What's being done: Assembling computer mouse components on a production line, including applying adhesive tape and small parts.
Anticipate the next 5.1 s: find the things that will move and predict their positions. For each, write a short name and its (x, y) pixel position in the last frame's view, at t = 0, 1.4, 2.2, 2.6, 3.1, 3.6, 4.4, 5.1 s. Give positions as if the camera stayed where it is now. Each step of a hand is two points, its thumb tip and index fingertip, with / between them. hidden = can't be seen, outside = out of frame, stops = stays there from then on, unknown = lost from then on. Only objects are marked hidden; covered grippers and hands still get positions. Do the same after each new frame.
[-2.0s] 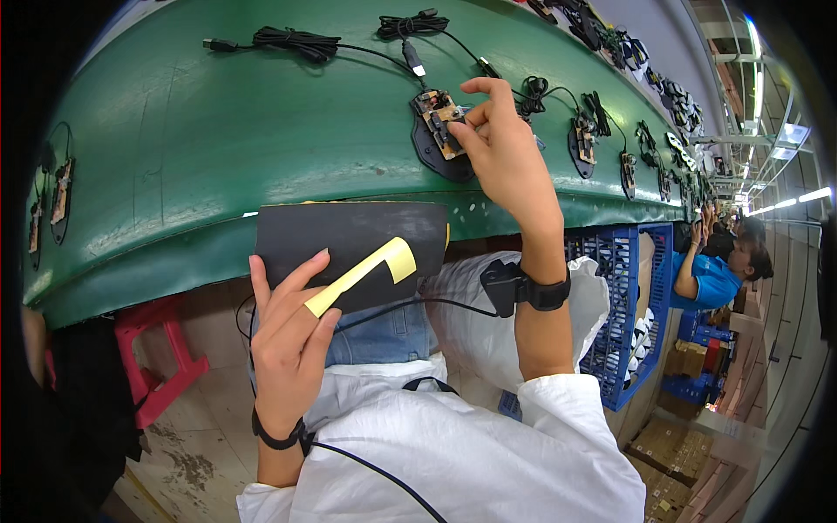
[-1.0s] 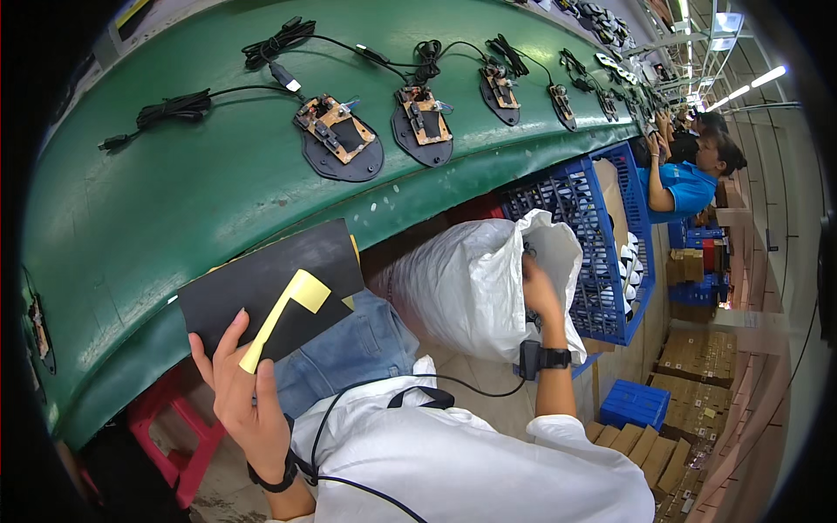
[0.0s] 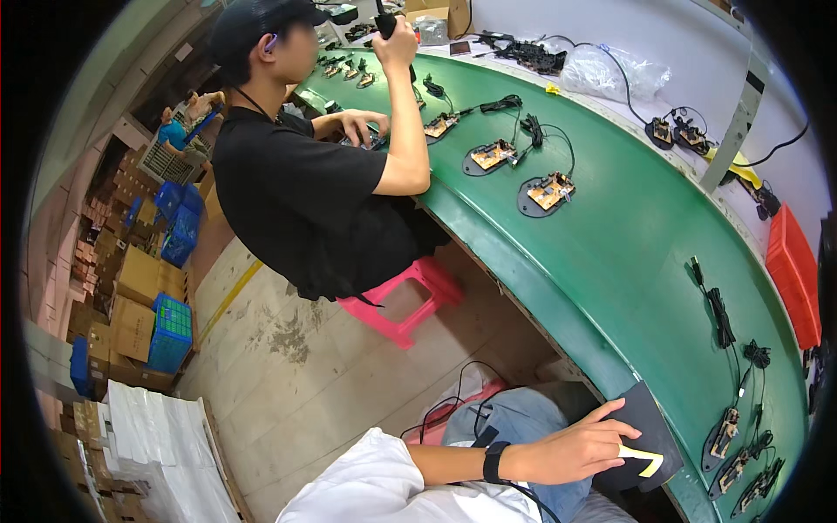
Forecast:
black adhesive sheet with yellow backing: (637, 464) (638, 468) (638, 466) (633, 482) (611, 474) (604, 468) stops
black scroll wheel: hidden (690, 471) (688, 467) (684, 464) (679, 461) (750, 485) (756, 476) (756, 476)
left hand: (620, 465)/(618, 460) (620, 464)/(610, 459) (620, 464)/(613, 459) (613, 474)/(604, 469) (593, 464)/(579, 463) (581, 455)/(570, 454) stops
right hand: (681, 520)/(691, 509) (691, 471)/(698, 452) (683, 470)/(690, 454) (666, 473)/(679, 457) (643, 475)/(662, 449) (745, 489)/(760, 483) (706, 447)/(725, 433) (645, 467)/(663, 451)

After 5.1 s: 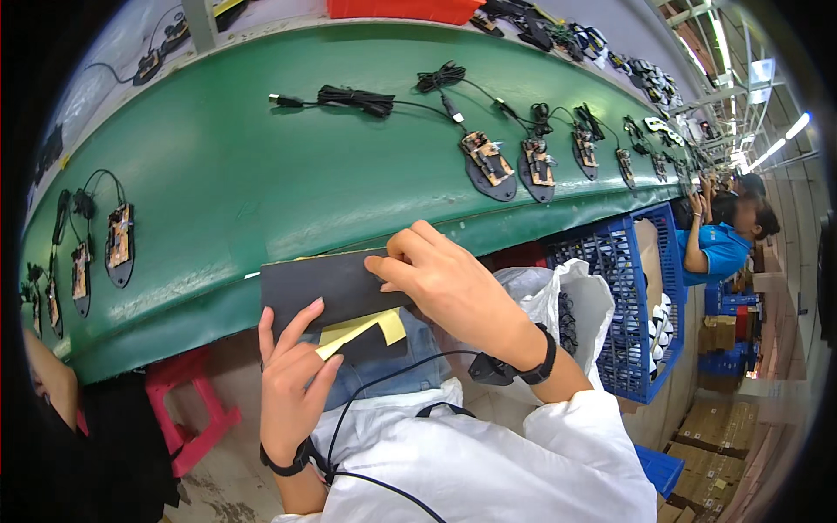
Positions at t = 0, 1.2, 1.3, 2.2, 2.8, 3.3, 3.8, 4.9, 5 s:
black adhesive sheet with yellow backing: (364, 337) (362, 338) (361, 335) (355, 334) (367, 326) (418, 308) (572, 231) (387, 300) (389, 302)
left hand: (337, 359)/(328, 372) (332, 357)/(321, 375) (332, 355)/(320, 374) (334, 355)/(333, 345) (331, 355)/(331, 334) (345, 355)/(345, 340) (340, 318)/(337, 310) (339, 323)/(325, 298) (339, 325)/(322, 298)
right hand: (395, 290)/(383, 265) (502, 151)/(494, 119) (505, 155)/(497, 127) (381, 283)/(358, 239) (393, 349)/(393, 329) (486, 305)/(466, 266) (690, 286)/(684, 222) (422, 286)/(408, 264) (422, 288)/(408, 265)

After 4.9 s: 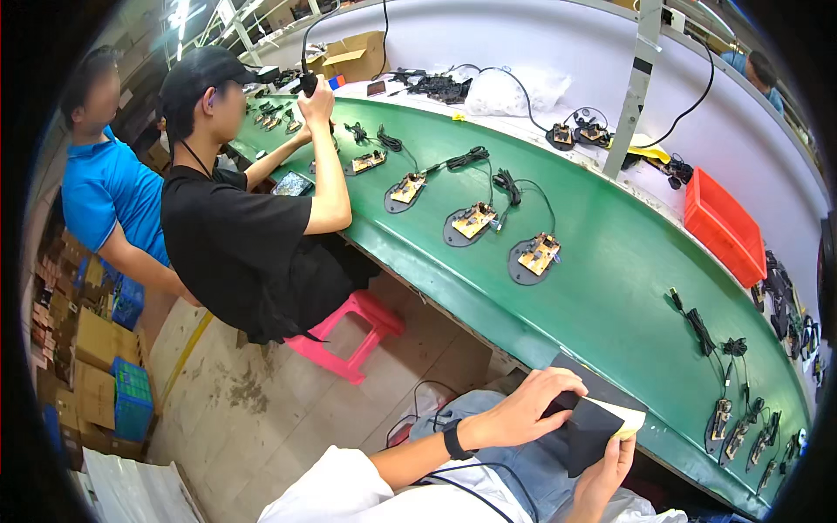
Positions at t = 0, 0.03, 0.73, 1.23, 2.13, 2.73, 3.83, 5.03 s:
mouse base with circuit board and cable: (535, 258) (535, 258) (535, 258) (535, 258) (535, 258) (481, 254) (626, 354) (671, 373)
mouse base with circuit board and cable: (469, 224) (469, 224) (469, 224) (469, 224) (469, 224) (440, 215) (613, 328) (644, 350)
mouse base with circuit board and cable: (405, 192) (405, 192) (405, 192) (405, 192) (405, 192) (405, 192) (593, 313) (610, 331)
left hand: (567, 414)/(581, 394) (566, 415)/(581, 392) (564, 421)/(568, 417) (576, 425)/(579, 415) (582, 423)/(584, 415) (587, 419)/(591, 405) (589, 417)/(584, 414) (563, 429)/(572, 419)
right hand: (618, 440)/(621, 422) (616, 441)/(621, 422) (610, 451)/(619, 427) (613, 439)/(625, 421) (669, 397)/(681, 372) (457, 246)/(443, 208) (614, 370)/(601, 328) (580, 427)/(588, 415)

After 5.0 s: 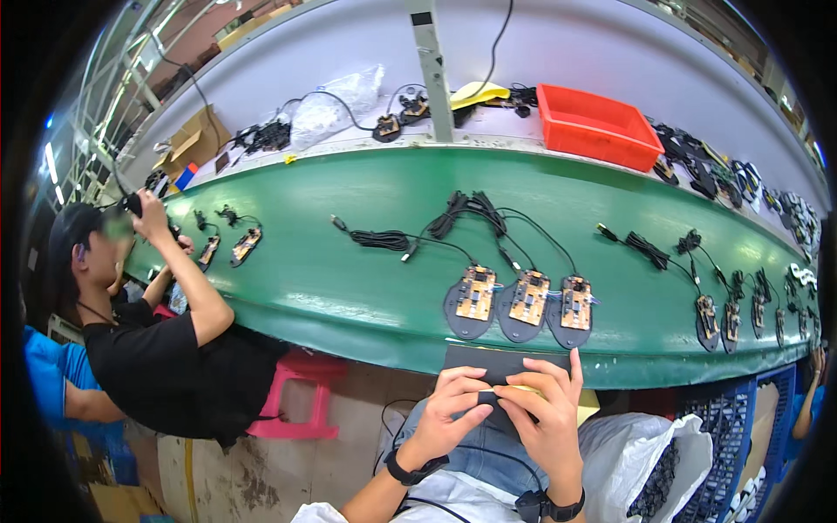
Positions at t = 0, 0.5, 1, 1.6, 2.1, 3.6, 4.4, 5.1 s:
black adhesive sheet with yellow backing: (523, 403) (510, 405) (511, 400) (518, 383) (523, 400) (514, 402) stops
small black tape piece: hidden hidden hidden hidden hidden (510, 417) (620, 307) (620, 309)
left hand: (489, 411)/(493, 397) (500, 398)/(498, 393) (499, 391)/(501, 386) (494, 398)/(489, 392) (490, 408)/(490, 405) (475, 404)/(474, 401) (465, 400)/(465, 398) (466, 400)/(458, 402)
right hand: (501, 404)/(500, 391) (514, 385)/(515, 372) (505, 390)/(507, 376) (522, 383)/(540, 358) (525, 409)/(538, 392) (508, 423)/(515, 419) (624, 298)/(646, 289) (624, 302)/(647, 292)

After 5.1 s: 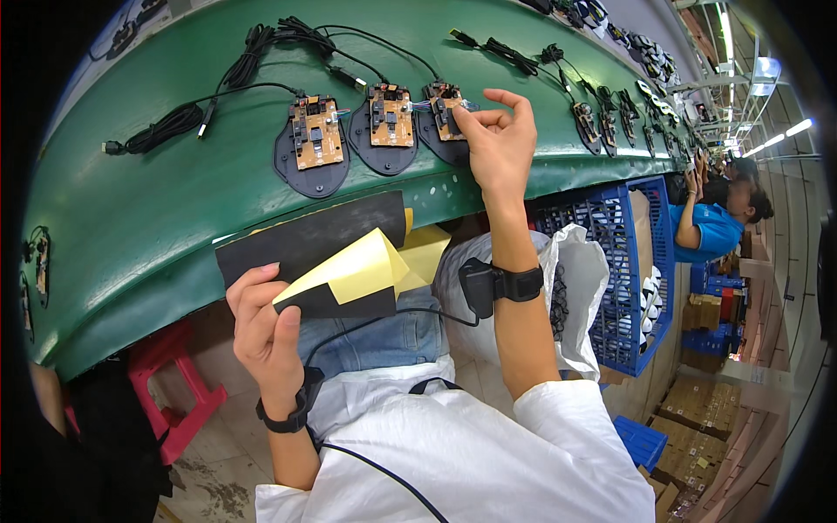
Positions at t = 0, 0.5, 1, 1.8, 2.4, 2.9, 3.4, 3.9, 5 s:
black adhesive sheet with yellow backing: (353, 276) (355, 272) (344, 272) (356, 271) (355, 271) (354, 274) (334, 268) (349, 265) (343, 256)
mouse base with circuit board and cable: (446, 122) (459, 117) (502, 123) stops
mouse base with circuit board and cable: (386, 127) (386, 127) (386, 127) (386, 127) (418, 122) (495, 121) stops
small black tape piece: (454, 122) (468, 119) (502, 120) stops
small black tape piece: hidden hidden (325, 292) (434, 121) (440, 119) stops
small black tape piece: hidden hidden hidden (300, 298) (302, 298) (310, 297) (346, 209) (392, 122) (388, 117)
left hand: (300, 305)/(294, 311) (308, 301)/(299, 309) (313, 300)/(309, 297) (306, 297)/(300, 306) (306, 296)/(301, 304) (314, 298)/(311, 297) (301, 311)/(310, 285) (329, 301)/(313, 283) (299, 299)/(286, 279)
right hand: (457, 111)/(485, 97) (454, 154)/(464, 130) (344, 287)/(341, 271) (443, 104)/(451, 105) (432, 109)/(447, 101) (398, 188)/(407, 160) (328, 306)/(328, 298) (401, 109)/(410, 106) (592, 230)/(584, 239)

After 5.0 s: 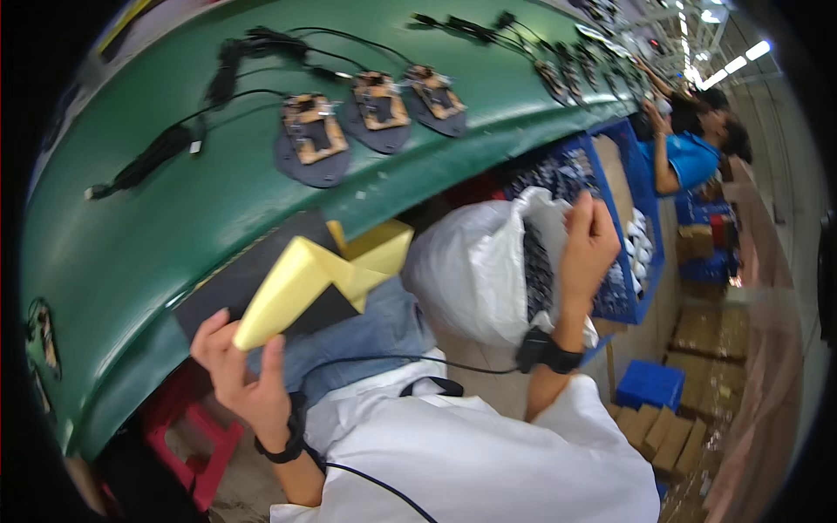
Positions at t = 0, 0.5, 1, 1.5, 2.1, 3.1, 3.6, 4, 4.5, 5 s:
black adhesive sheet with yellow backing: (303, 288) (337, 292) (338, 287) (327, 287) (321, 297) (336, 283) (336, 280) (329, 284) (335, 295) (328, 308)
black scroll wheel: hidden hidden hidden hidden hidden hidden (344, 118) (353, 129) (364, 144) (305, 248)
black scroll wheel: hidden hidden hidden hidden hidden hidden (320, 107) (297, 124) stops
left hand: (272, 338)/(254, 324) (334, 314)/(312, 308) (329, 309)/(311, 304) (319, 311)/(302, 304) (314, 334)/(295, 320) (322, 326)/(305, 311) (309, 326)/(295, 314) (310, 325)/(295, 316) (309, 332)/(299, 323) (306, 336)/(298, 332)
right hand: (564, 203)/(558, 213) (283, 247)/(290, 247) (311, 213)/(314, 217) (342, 203)/(341, 209) (546, 256)/(535, 257) (591, 230)/(581, 225) (343, 107)/(321, 84) (327, 145)/(306, 89) (374, 139)/(358, 122) (326, 250)/(307, 226)

